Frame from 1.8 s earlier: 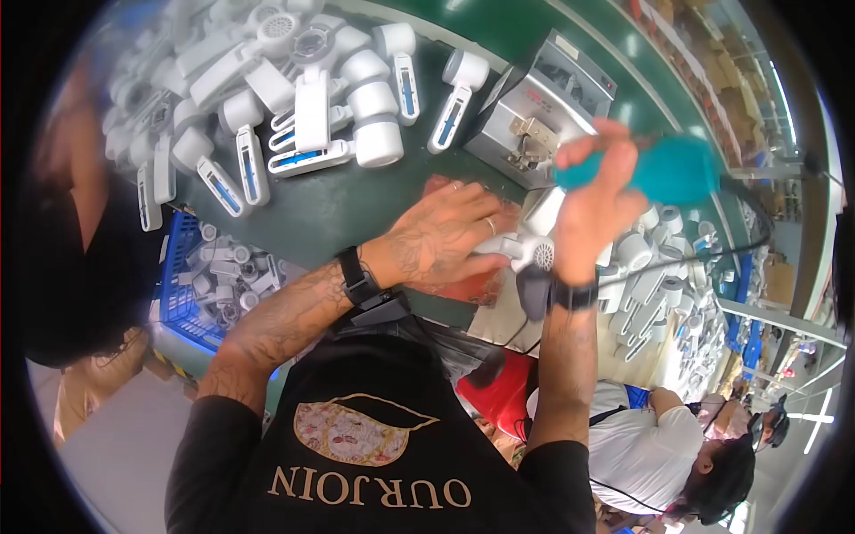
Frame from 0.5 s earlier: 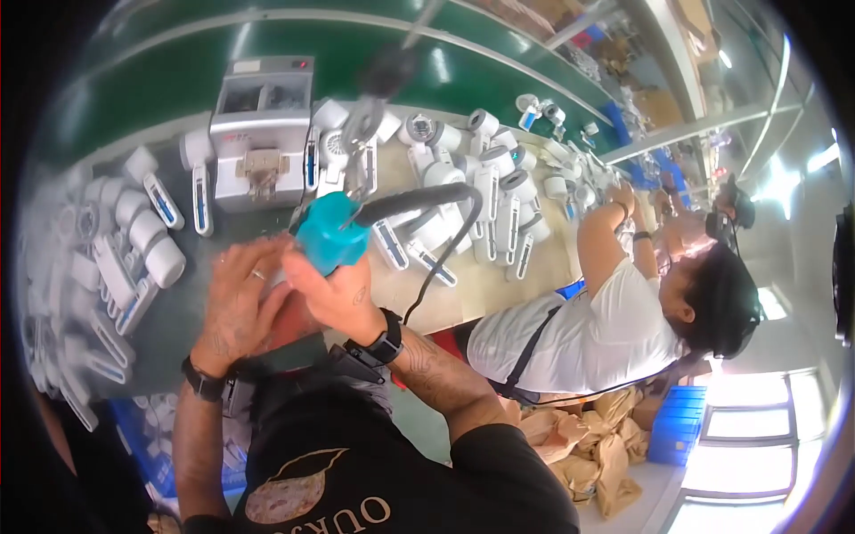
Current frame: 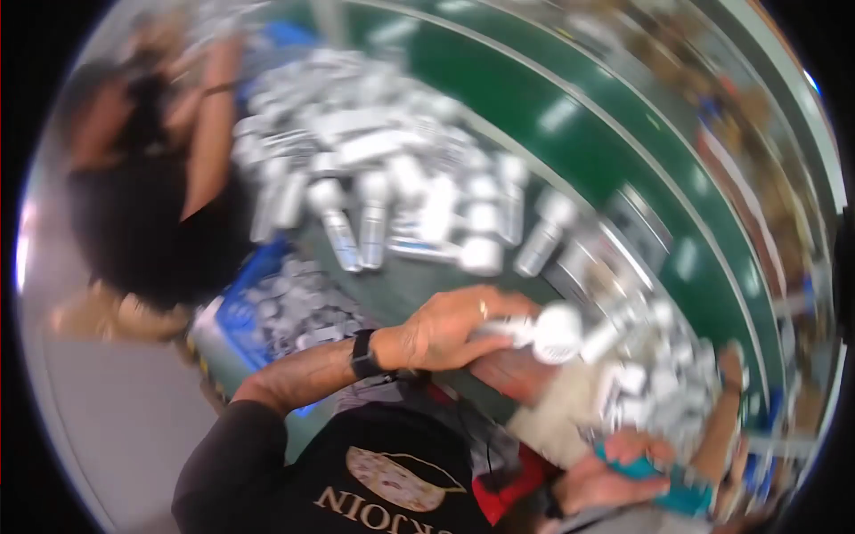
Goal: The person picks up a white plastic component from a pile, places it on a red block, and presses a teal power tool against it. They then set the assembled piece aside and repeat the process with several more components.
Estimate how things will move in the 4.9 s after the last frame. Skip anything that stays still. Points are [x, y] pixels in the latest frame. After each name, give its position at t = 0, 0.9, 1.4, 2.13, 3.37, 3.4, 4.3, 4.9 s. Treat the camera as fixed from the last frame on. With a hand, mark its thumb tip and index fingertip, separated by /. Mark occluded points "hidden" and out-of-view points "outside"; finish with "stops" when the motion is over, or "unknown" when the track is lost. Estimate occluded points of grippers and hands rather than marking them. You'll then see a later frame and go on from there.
teal electric screwdriver: [655, 478] [619, 434] [602, 442] [596, 450] [624, 415] [624, 414] [639, 385] [638, 387]
white plastic handheld fan: hidden hidden hidden hidden [579, 377] [573, 375] [550, 372] [546, 376]
left hand: [509, 342]/[523, 309] [251, 199]/[251, 201] [252, 187]/[247, 185] [388, 316]/[388, 301] [548, 380]/[569, 363] [540, 379]/[562, 362] [541, 381]/[552, 358] [536, 382]/[532, 361]
right hand: [667, 484]/[653, 450] [630, 439]/[608, 406] [607, 458]/[594, 399] [597, 457]/[587, 418] [612, 417]/[612, 390] [613, 415]/[612, 387] [641, 387]/[617, 340] [629, 391]/[614, 339]

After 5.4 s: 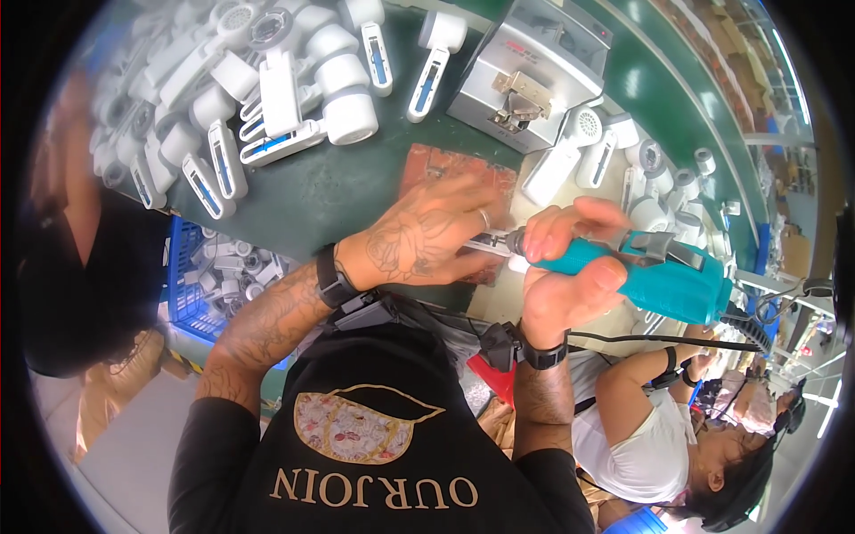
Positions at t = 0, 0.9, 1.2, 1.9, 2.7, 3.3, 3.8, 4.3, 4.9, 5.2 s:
teal electric screwdriver: [637, 274] [625, 81] [658, 168] [630, 198] [685, 209] [666, 133] [611, 81] [638, 246] [622, 238] [665, 316]
white plastic handheld fan: [500, 247] [494, 216] [510, 221] [507, 225] [519, 226] [518, 227] [502, 215] [511, 228] [504, 220] [531, 262]
left hand: [489, 257]/[500, 226] [496, 234]/[509, 194] [492, 227]/[509, 192] [493, 228]/[509, 197] [479, 226]/[497, 206] [486, 238]/[512, 205] [483, 226]/[504, 196] [484, 222]/[508, 190] [487, 218]/[504, 182] [482, 276]/[494, 260]
right hand: [626, 283]/[579, 195] [595, 54]/[567, 55] [635, 132]/[592, 119] [609, 181]/[574, 164] [713, 191]/[649, 150] [649, 97]/[604, 78] [582, 59]/[550, 66] [630, 245]/[588, 191] [590, 225]/[562, 206] [681, 323]/[649, 271]

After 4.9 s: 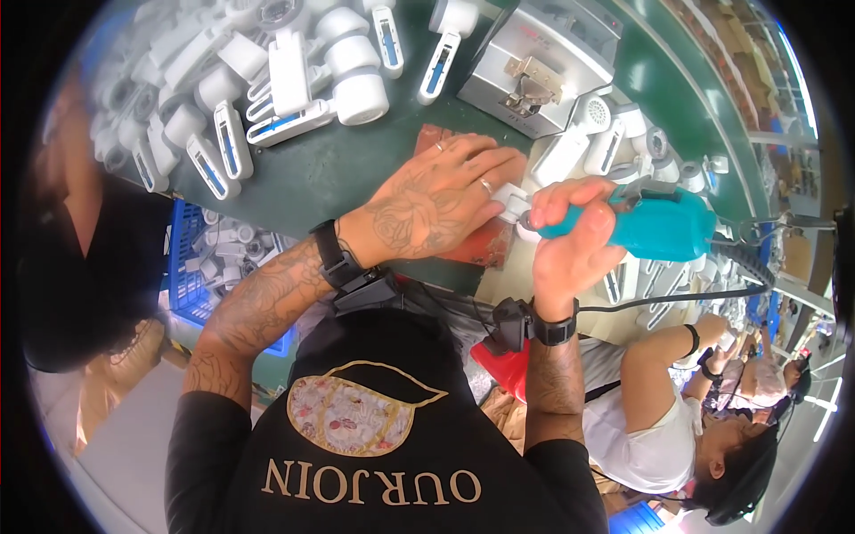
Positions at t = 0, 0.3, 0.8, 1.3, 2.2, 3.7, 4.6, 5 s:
teal electric screwdriver: [631, 224] [671, 303] [632, 328] [630, 369] [659, 278] [683, 207] [652, 171] [633, 174]
white plastic handheld fan: [513, 207] [540, 249] hidden hidden hidden hidden hidden hidden
white plastic handheld fan: hidden hidden hidden [626, 197] [519, 222] [525, 210] [518, 201] [513, 203]
left hand: [496, 204]/[514, 170] [491, 262]/[503, 246] [91, 114]/[89, 97] [613, 235]/[609, 207] [502, 233]/[512, 200] [499, 209]/[507, 179] [499, 213]/[506, 179] [503, 216]/[505, 178]
right hand: [601, 211]/[572, 193] [686, 310]/[655, 259] [634, 330]/[597, 285] [612, 391]/[591, 325] [662, 287]/[617, 207] [697, 201]/[634, 125] [631, 152]/[595, 130] [600, 155]/[571, 151]

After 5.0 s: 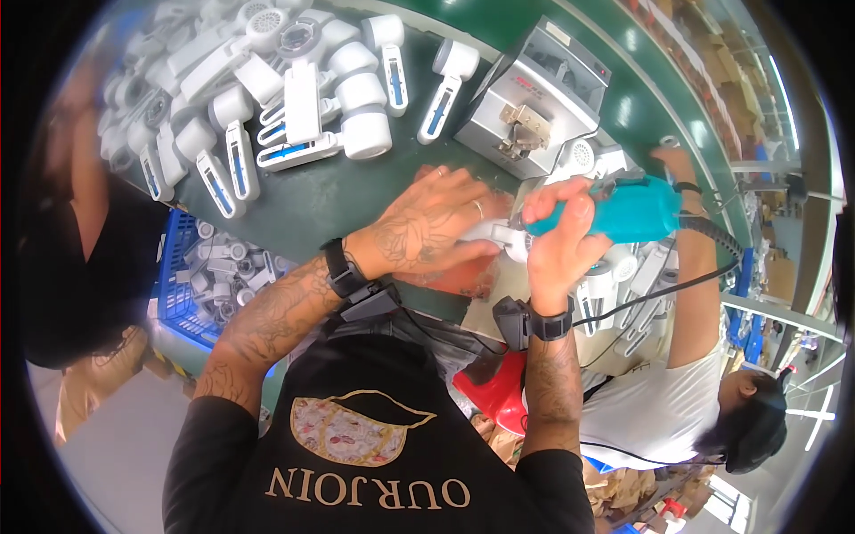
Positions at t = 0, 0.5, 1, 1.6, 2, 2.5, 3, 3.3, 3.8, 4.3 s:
teal electric screwdriver: [612, 212] [633, 142] [638, 211] [607, 250] [616, 256] [617, 359] [592, 418] [599, 429] [606, 421] [603, 381]
left hand: [491, 249]/[495, 213] [489, 250]/[501, 209] [485, 238]/[501, 212] [483, 244]/[499, 217] [480, 254]/[496, 225] [191, 43]/[172, 35] [568, 293]/[573, 279] [593, 311]/[584, 283] [593, 311]/[561, 288] [564, 313]/[567, 295]
right hand: [582, 196]/[556, 191] [609, 113]/[579, 106] [619, 185]/[585, 165] [580, 238]/[559, 221] [607, 243]/[576, 220] [622, 368]/[593, 309] [561, 433]/[551, 370] [572, 446]/[566, 385] [576, 438]/[573, 375] [584, 387]/[578, 340]

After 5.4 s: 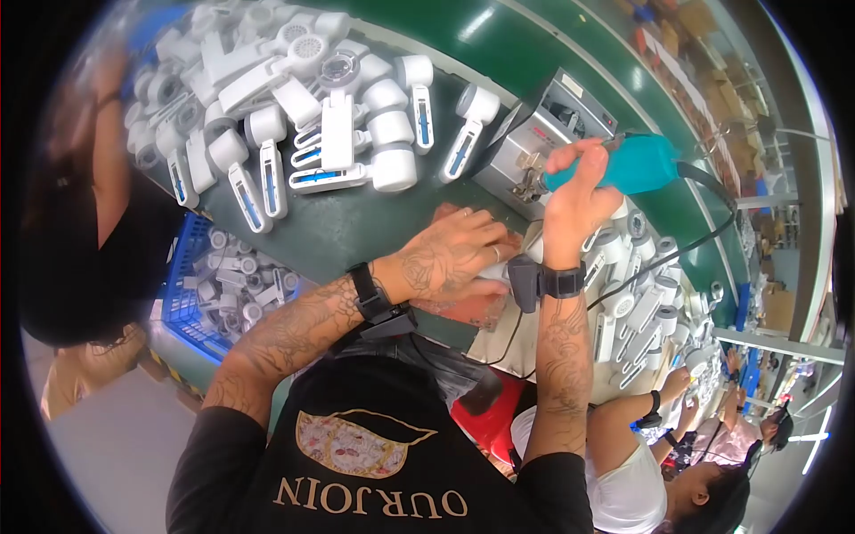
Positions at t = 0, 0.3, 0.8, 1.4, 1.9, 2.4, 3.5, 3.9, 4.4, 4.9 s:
teal electric screwdriver: [617, 166] [626, 220] [610, 259] [631, 180] [631, 253] [618, 294] [621, 378] [606, 389] [594, 408] [604, 371]
white plastic handheld fan: [500, 270] [510, 271] [508, 275] [509, 269] [513, 272] [512, 269] [220, 70] hidden hidden hidden
white plastic handheld fan: hidden hidden hidden hidden hidden hidden hidden hidden [603, 252] [587, 274]
left hand: [501, 289]/[516, 250] [497, 282]/[511, 246] [498, 286]/[510, 250] [498, 283]/[506, 244] [492, 269]/[510, 244] [493, 275]/[511, 245] [242, 84]/[234, 66] [192, 31]/[189, 21] [584, 285]/[582, 261] [563, 283]/[571, 262]
right hand: [598, 144]/[575, 142] [613, 196]/[583, 187] [593, 241]/[568, 230] [622, 157]/[589, 146] [617, 229]/[587, 216] [606, 282]/[581, 251] [636, 394]/[605, 345] [598, 397]/[573, 350] [572, 422]/[557, 369] [582, 367]/[574, 333]

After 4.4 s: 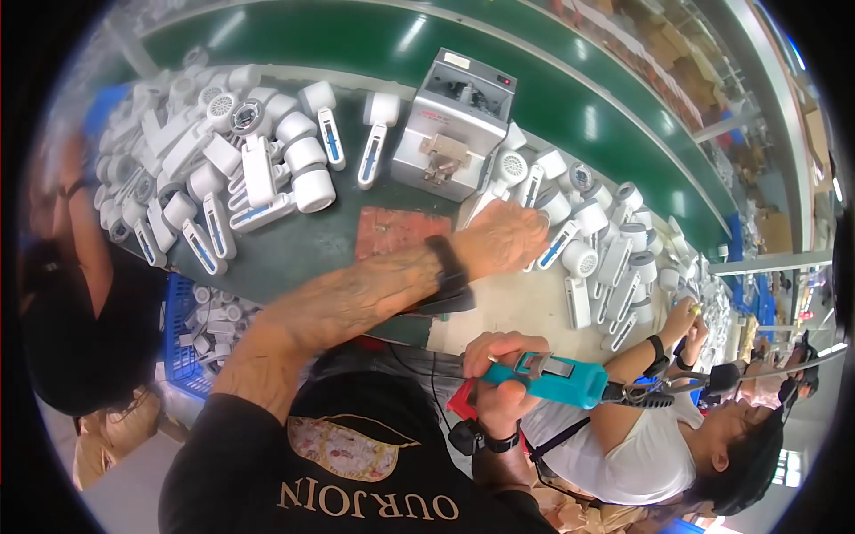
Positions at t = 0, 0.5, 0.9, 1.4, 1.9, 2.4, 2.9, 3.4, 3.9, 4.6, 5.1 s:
teal electric screwdriver: [548, 378] [566, 338] [570, 293] [536, 140] [499, 124] [530, 202] [519, 199] [504, 120] [532, 234] [537, 238] hidden
white plastic handheld fan: [545, 216] [523, 241] [459, 265] [447, 260] [437, 256] [446, 258] [444, 257] [432, 259] [448, 254] [451, 250] [283, 197]
left hand: [536, 255]/[529, 232] [504, 257]/[509, 234] [437, 278]/[445, 256] [436, 274]/[441, 237] [435, 274]/[440, 234] [438, 273]/[440, 241] [436, 270]/[438, 228] [436, 270]/[441, 234] [432, 261]/[441, 233] [441, 266]/[447, 238] [272, 230]/[260, 196]
right hand: [518, 397]/[502, 344] [533, 337]/[527, 305] [559, 300]/[529, 261] [516, 122]/[489, 123] [470, 114]/[455, 124] [503, 191]/[484, 186] [490, 190]/[477, 196] [475, 106]/[461, 115] [511, 221]/[494, 207] [519, 221]/[499, 228] [635, 326]/[580, 295]

